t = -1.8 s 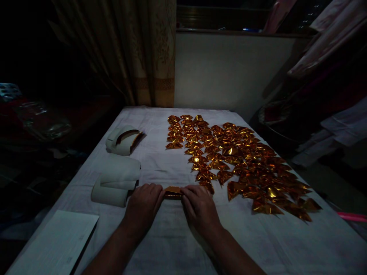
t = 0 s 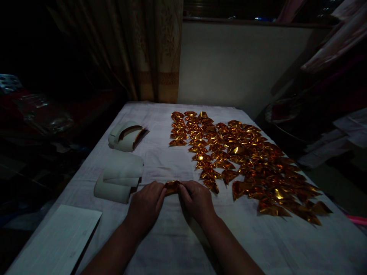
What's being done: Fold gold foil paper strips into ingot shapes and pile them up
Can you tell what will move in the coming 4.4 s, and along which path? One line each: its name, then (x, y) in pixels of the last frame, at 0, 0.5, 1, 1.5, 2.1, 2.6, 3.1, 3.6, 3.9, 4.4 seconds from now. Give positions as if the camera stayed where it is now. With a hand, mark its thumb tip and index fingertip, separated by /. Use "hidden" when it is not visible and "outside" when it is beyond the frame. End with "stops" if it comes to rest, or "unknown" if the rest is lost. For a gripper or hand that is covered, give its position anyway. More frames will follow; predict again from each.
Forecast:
folded gold foil ingot: (172, 186) (170, 185) (176, 157) (178, 152) stops
gold foil sheet with white back: (122, 172) (122, 172) (122, 172) (122, 172) (122, 172) (122, 172) (123, 170) (123, 173) (131, 170) (159, 184)
left hand: (164, 189)/(163, 195) (161, 186)/(160, 190) (161, 184)/(157, 193) (160, 183)/(157, 193) (159, 183)/(157, 192) (151, 183)/(151, 178) (135, 183)/(132, 171) (127, 178)/(132, 172) (134, 178)/(140, 170) (174, 202)/(174, 204)
right hand: (181, 186)/(176, 187) (183, 186)/(180, 190) (188, 158)/(187, 161) (188, 150)/(188, 153) (182, 160)/(181, 160) (182, 191)/(177, 188) (183, 191)/(177, 187) (183, 190)/(177, 187) (183, 190)/(177, 184) (178, 204)/(173, 196)

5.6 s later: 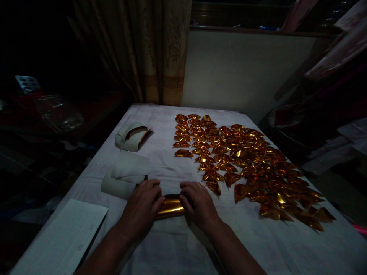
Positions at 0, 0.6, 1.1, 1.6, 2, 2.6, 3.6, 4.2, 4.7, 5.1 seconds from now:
gold foil sheet with white back: (170, 205) (174, 213) (178, 217) (177, 210) (178, 207) (177, 202) (181, 198) (180, 198) stops
left hand: (161, 197)/(159, 201) (167, 204)/(163, 207) (169, 207)/(165, 211) (167, 199)/(164, 203) (168, 194)/(168, 192) (167, 191)/(170, 192) (178, 206)/(184, 196) (177, 205)/(181, 196) (170, 207)/(178, 195) (166, 207)/(175, 195)
right hand: (183, 195)/(180, 197) (183, 202)/(184, 199) (179, 215)/(176, 193) (185, 199)/(183, 194) (189, 191)/(185, 191) (188, 189)/(185, 187) (189, 191)/(184, 190) (185, 206)/(183, 206) (190, 208)/(189, 206) (180, 208)/(186, 204)

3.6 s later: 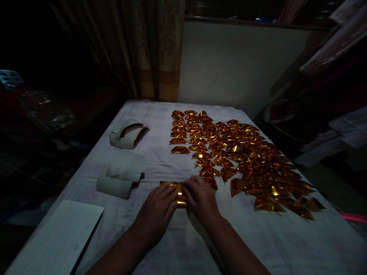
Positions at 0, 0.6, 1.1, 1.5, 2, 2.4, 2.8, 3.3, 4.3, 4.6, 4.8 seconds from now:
left hand: (175, 202)/(181, 192) (174, 201)/(178, 192) (167, 204)/(175, 191) (163, 204)/(172, 191) (159, 197)/(159, 179) unknown
right hand: (186, 187)/(181, 186) (182, 202)/(180, 201) (187, 204)/(186, 201) (177, 204)/(183, 199) (189, 196)/(188, 189) (191, 192)/(187, 189) (189, 192)/(190, 201) (191, 187)/(188, 191) (182, 200)/(179, 198) (181, 202)/(179, 199) (183, 197)/(179, 194)

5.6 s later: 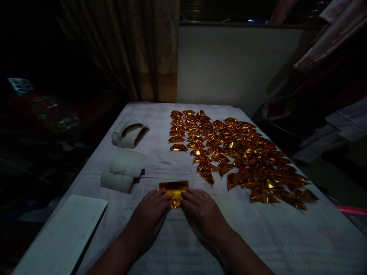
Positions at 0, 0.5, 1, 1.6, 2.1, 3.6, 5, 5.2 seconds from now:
gold foil sheet with white back: (175, 194) (175, 194) (178, 199) (179, 161) (176, 196) (178, 194) stops
left hand: (167, 210)/(173, 208) (171, 204)/(175, 195) (170, 209)/(174, 207) (170, 166)/(173, 165) (163, 203)/(173, 198) (175, 205)/(174, 208) (168, 199)/(162, 205) (168, 199)/(162, 205)
right hand: (185, 205)/(179, 203) (182, 205)/(177, 192) (187, 205)/(182, 204) (189, 165)/(181, 161) (187, 201)/(180, 198) (188, 202)/(184, 202) (193, 194)/(195, 200) (193, 194)/(195, 201)

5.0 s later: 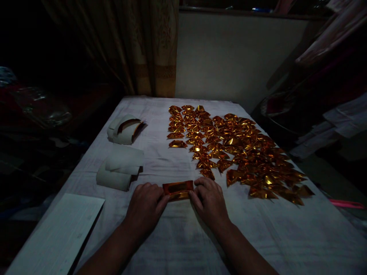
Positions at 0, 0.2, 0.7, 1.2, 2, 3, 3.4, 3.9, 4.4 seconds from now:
gold foil sheet with white back: (178, 190) (178, 191) (179, 190) (179, 190) (179, 183) stops
left hand: (167, 195)/(161, 202) (167, 196)/(161, 202) (172, 201)/(175, 199) (177, 207)/(183, 200) (176, 194)/(178, 194) (172, 200)/(180, 192) (165, 200)/(173, 194) (166, 203)/(173, 194) (168, 188)/(168, 182)
right hand: (193, 190)/(195, 197) (193, 190)/(195, 197) (192, 190)/(194, 197) (193, 190)/(193, 191) (192, 182)/(191, 184) (180, 207)/(179, 188) (185, 208)/(186, 186) (181, 210)/(180, 188) (188, 208)/(186, 189)

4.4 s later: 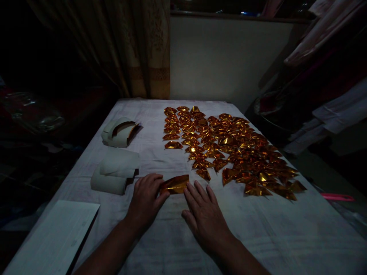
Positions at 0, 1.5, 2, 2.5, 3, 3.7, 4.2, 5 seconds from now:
gold foil sheet with white back: (174, 185) (176, 187) (176, 189) (173, 196) (173, 193) (176, 196) (174, 197) (170, 190)
left hand: (164, 190)/(165, 184) (159, 196)/(170, 191) (162, 192)/(164, 193) (162, 193)/(164, 185) (164, 186)/(163, 191) (164, 189)/(166, 193) (163, 186)/(163, 195) (161, 181)/(159, 185)
right hand: (185, 210)/(182, 191) (191, 195)/(187, 183) (192, 193)/(187, 191) (188, 192)/(186, 190) (186, 191)/(184, 184) (187, 183)/(187, 174) (185, 182)/(184, 175) (181, 179)/(177, 176)

